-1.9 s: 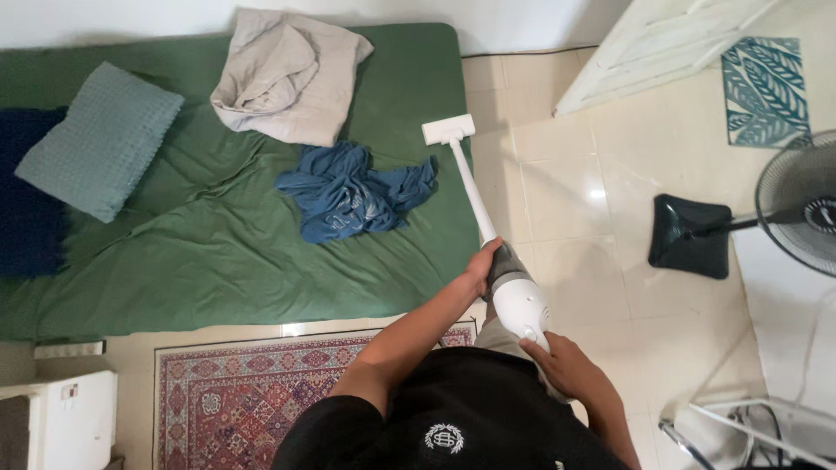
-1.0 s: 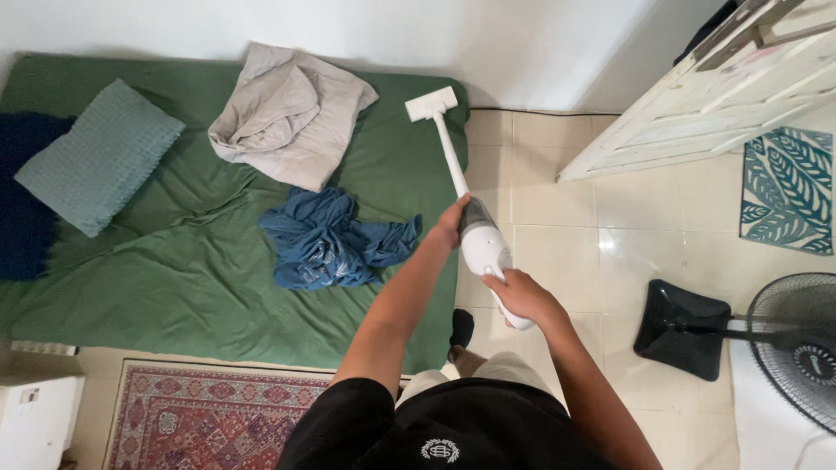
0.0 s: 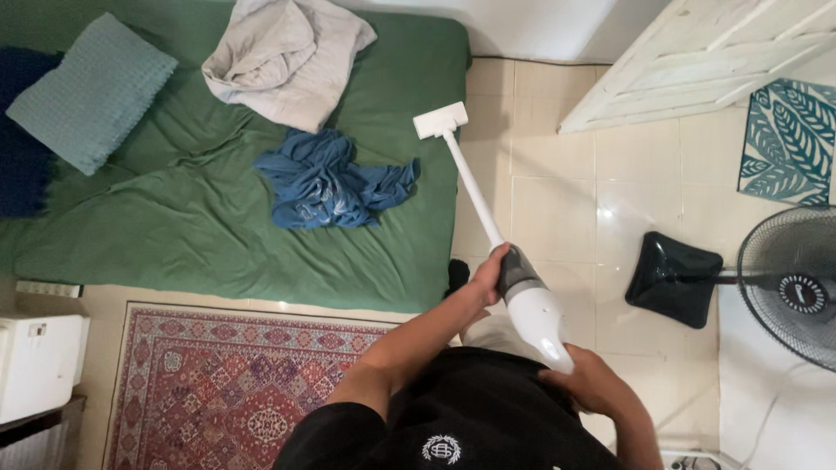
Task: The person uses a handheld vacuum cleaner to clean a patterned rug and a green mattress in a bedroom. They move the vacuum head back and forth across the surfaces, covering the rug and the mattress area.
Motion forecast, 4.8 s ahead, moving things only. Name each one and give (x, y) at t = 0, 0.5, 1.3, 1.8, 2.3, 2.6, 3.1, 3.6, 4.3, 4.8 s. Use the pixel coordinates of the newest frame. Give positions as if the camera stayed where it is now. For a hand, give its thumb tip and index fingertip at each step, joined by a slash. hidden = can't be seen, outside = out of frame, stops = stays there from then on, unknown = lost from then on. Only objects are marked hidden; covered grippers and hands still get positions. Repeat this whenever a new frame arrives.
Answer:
white handheld stick vacuum cleaner: (515, 268) (535, 239) (466, 141) (502, 187) (544, 227) (542, 225) (479, 188) (460, 150) (450, 162) (476, 175)
left hand: (506, 244)/(517, 255) (514, 222)/(528, 227) (448, 131)/(468, 138) (481, 173)/(498, 177) (521, 213)/(540, 215) (516, 214)/(538, 213) (458, 183)/(477, 180) (437, 149)/(458, 147) (426, 156)/(445, 157) (454, 164)/(473, 167)
right hand: (542, 375)/(547, 364) (597, 327)/(602, 322) (510, 195)/(516, 190) (557, 252)/(563, 239) (621, 310)/(623, 299) (619, 308)/(623, 293) (544, 252)/(549, 238) (527, 193)/(537, 185) (510, 210)/(515, 199) (532, 228)/(540, 220)

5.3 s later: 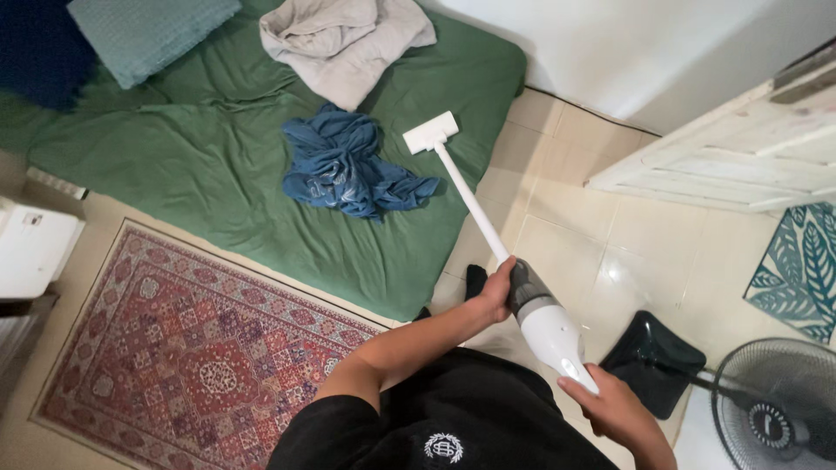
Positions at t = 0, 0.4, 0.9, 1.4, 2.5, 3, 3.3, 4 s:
white handheld stick vacuum cleaner: (525, 283) (501, 262) (458, 199) (475, 216) (494, 223) (490, 164) (506, 170) (562, 192)
left hand: (511, 256)/(523, 267) (498, 233)/(498, 249) (461, 174)/(468, 187) (474, 190)/(482, 204) (493, 199)/(499, 214) (485, 144)/(497, 158) (496, 147)/(511, 159) (547, 173)/(556, 189)
right hand: (559, 377)/(569, 382) (520, 344)/(523, 356) (462, 260)/(464, 272) (484, 286)/(487, 298) (500, 295)/(503, 311) (503, 219)/(510, 236) (525, 229)/(533, 244) (610, 257)/(621, 273)

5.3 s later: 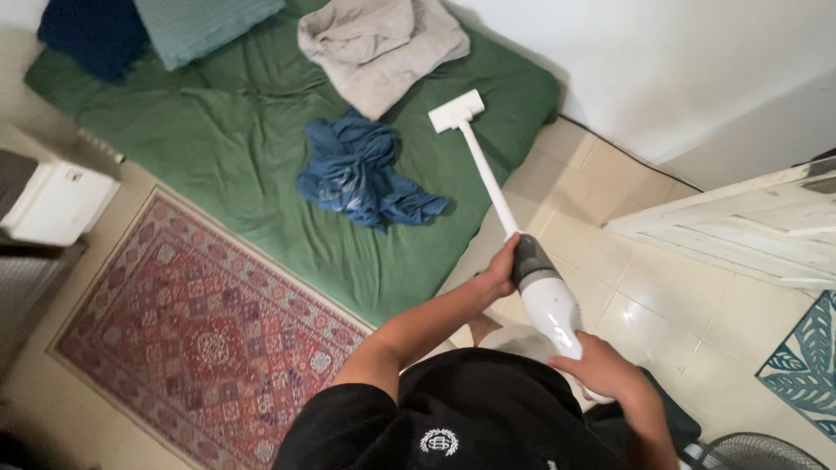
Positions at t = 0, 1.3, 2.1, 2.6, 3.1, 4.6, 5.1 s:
white handheld stick vacuum cleaner: (529, 258) (418, 235) (410, 329) (376, 368) (361, 455) (270, 437) outside
left hand: (517, 234)/(534, 242) (418, 216)/(434, 225) (427, 314)/(428, 322) (397, 347)/(398, 348) (382, 436)/(385, 431) (289, 404)/(304, 403) outside
right hand: (551, 360)/(564, 349) (423, 321)/(438, 320) (391, 430)/(396, 432) (335, 469)/outside outside outside outside

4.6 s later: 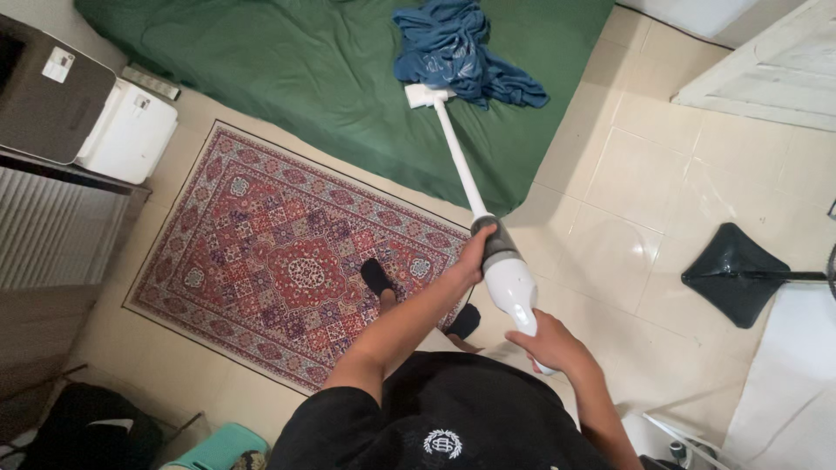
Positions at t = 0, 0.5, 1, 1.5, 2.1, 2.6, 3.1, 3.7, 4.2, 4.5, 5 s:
white handheld stick vacuum cleaner: (495, 243) (579, 308) (573, 271) (485, 189) (456, 225) (413, 207) (375, 123) (336, 27) (328, 86) (304, 82) (294, 58)
left hand: (495, 226)/(500, 232) (573, 289)/(584, 299) (564, 253)/(577, 261) (471, 175)/(491, 176) (455, 211)/(468, 221) (421, 193)/(431, 207) (390, 111)/(399, 126) (357, 20)/(364, 35) (344, 73)/(356, 95) (322, 72)/(333, 96) (306, 45)/(319, 71)
right hand: (508, 334)/(519, 329) (635, 418)/(639, 414) (642, 366)/(651, 363) (528, 254)/(543, 256) (476, 303)/(483, 302) (415, 280)/(426, 290) (364, 181)/(369, 199) (310, 73)/(313, 84) (297, 140)/(304, 157) (255, 131)/(269, 147) (250, 108)/(258, 135)

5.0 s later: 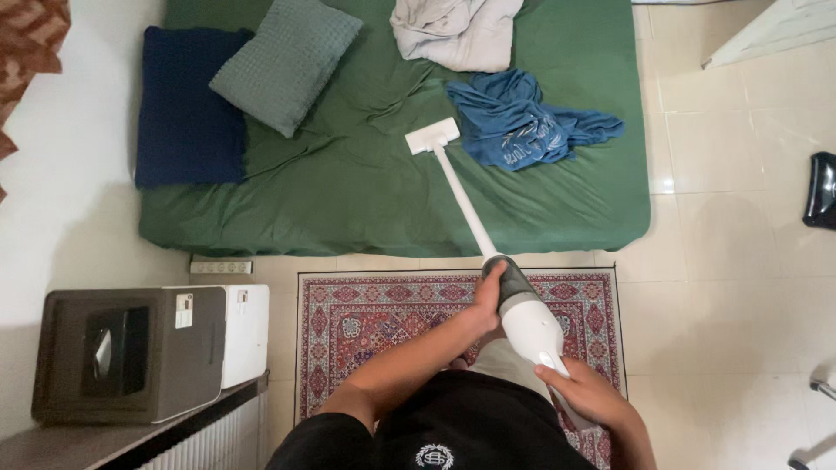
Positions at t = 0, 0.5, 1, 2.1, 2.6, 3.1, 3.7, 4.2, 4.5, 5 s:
white handheld stick vacuum cleaner: (511, 283) (470, 201) (463, 148) (572, 257) (509, 217) (430, 164) (433, 168) (449, 251) (456, 275) (397, 219)
left hand: (503, 261)/(507, 271) (471, 187)/(475, 198) (465, 132)/(471, 143) (550, 242)/(569, 245) (489, 210)/(509, 209) (412, 163)/(434, 158) (421, 162)/(442, 165) (443, 236)/(460, 252) (451, 259)/(463, 282) (397, 201)/(409, 211)
right hand: (539, 368)/(545, 383) (495, 260)/(486, 271) (493, 187)/(482, 202) (658, 333)/(666, 334) (567, 281)/(573, 281) (469, 210)/(481, 210) (476, 220)/(481, 216) (489, 328)/(498, 327) (492, 364)/(503, 366) (413, 282)/(420, 287)

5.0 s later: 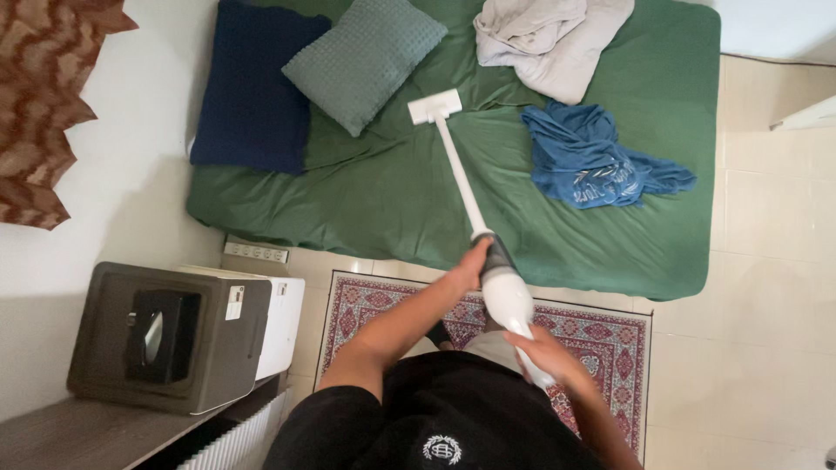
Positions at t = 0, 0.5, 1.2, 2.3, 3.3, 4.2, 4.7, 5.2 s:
white handheld stick vacuum cleaner: (494, 257) (487, 242) (530, 300) (494, 177) (489, 207) (441, 185) (428, 135) (424, 127)
left hand: (493, 236)/(499, 247) (490, 227)/(496, 236) (536, 280)/(539, 288) (493, 162)/(498, 175) (489, 195)/(492, 204) (453, 179)/(445, 189) (442, 133)/(442, 145) (439, 124)/(442, 136)
right hand: (509, 335)/(510, 339) (498, 318)/(497, 325) (546, 396)/(543, 401) (501, 235)/(501, 241) (494, 279)/(495, 294) (423, 249)/(423, 268) (407, 181)/(400, 196) (405, 171)/(399, 186)

